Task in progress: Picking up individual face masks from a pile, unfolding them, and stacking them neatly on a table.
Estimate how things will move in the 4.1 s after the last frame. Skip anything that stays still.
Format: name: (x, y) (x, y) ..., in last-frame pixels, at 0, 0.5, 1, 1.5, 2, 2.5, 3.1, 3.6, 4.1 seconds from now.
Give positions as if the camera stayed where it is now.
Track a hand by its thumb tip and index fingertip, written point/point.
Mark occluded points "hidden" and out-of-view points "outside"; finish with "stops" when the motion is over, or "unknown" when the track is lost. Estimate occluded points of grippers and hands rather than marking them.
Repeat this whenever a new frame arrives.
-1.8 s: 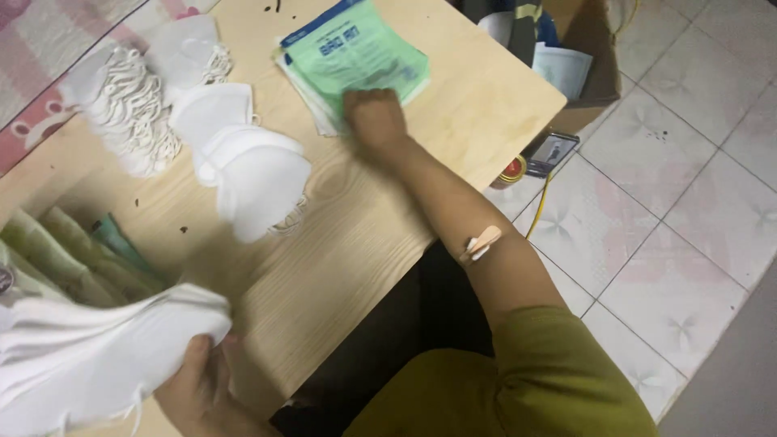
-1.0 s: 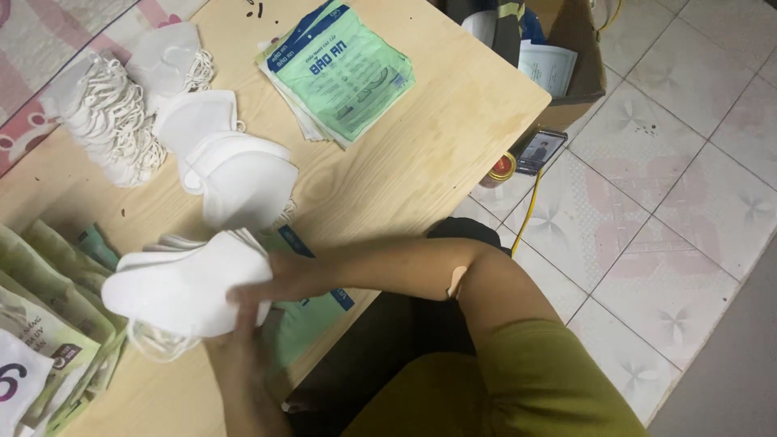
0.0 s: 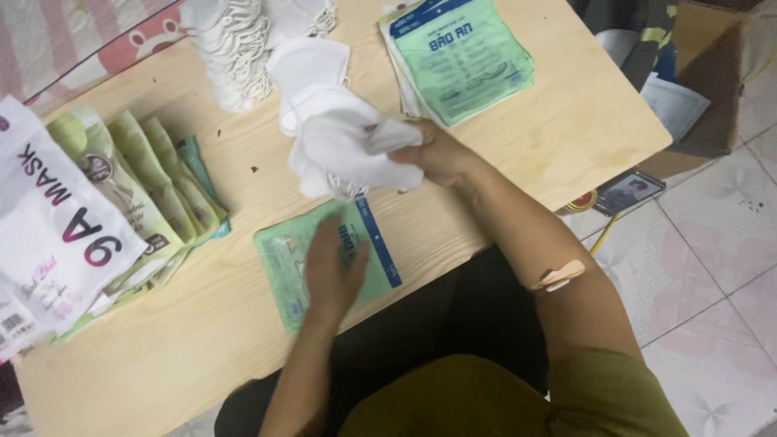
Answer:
green Bao An mask pouch: (318, 261) (305, 261) (306, 259) (299, 268) (288, 282) (295, 284) (298, 276) (309, 273) (308, 275)
stack of white face masks: (358, 155) (348, 181) (359, 167) (358, 219) (357, 233) (343, 238) (333, 241) hidden hidden
left hand: (366, 238)/(340, 214) (364, 254)/(346, 233) (343, 250)/(335, 242) (336, 256)/(327, 241) (313, 250)/(300, 239) (327, 258)/(300, 235) (330, 254)/(299, 229) (344, 249)/(308, 225) (346, 262)/(340, 242)
right hand: (380, 156)/(374, 133) (372, 181)/(359, 166) (385, 166)/(375, 148) (375, 199)/(354, 184) (369, 219)/(351, 207) (334, 236)/(322, 213) (339, 260)/(333, 247) (350, 242)/(336, 238) (326, 229)/(309, 227)

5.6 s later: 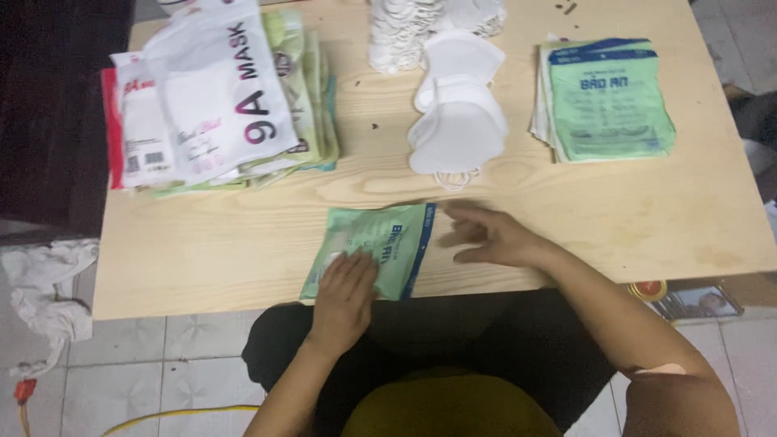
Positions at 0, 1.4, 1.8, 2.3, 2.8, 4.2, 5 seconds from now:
green Bao An mask pouch: (370, 251) (197, 253) stops
single white face mask: (456, 141) (456, 141) (456, 141) (448, 144) (446, 150) (409, 207) (409, 212)
left hand: (373, 286)/(379, 261) (344, 241)/(342, 219) (401, 189)/(403, 180) (394, 191)/(398, 183) (395, 183)/(396, 173) (387, 187)/(399, 184) (390, 192)/(399, 196)
right hand: (452, 261)/(440, 210) (375, 175)/(374, 166) (459, 142)/(481, 111) (461, 141)/(489, 102) (463, 141)/(472, 125) (409, 176)/(409, 165) (471, 126)/(476, 115)

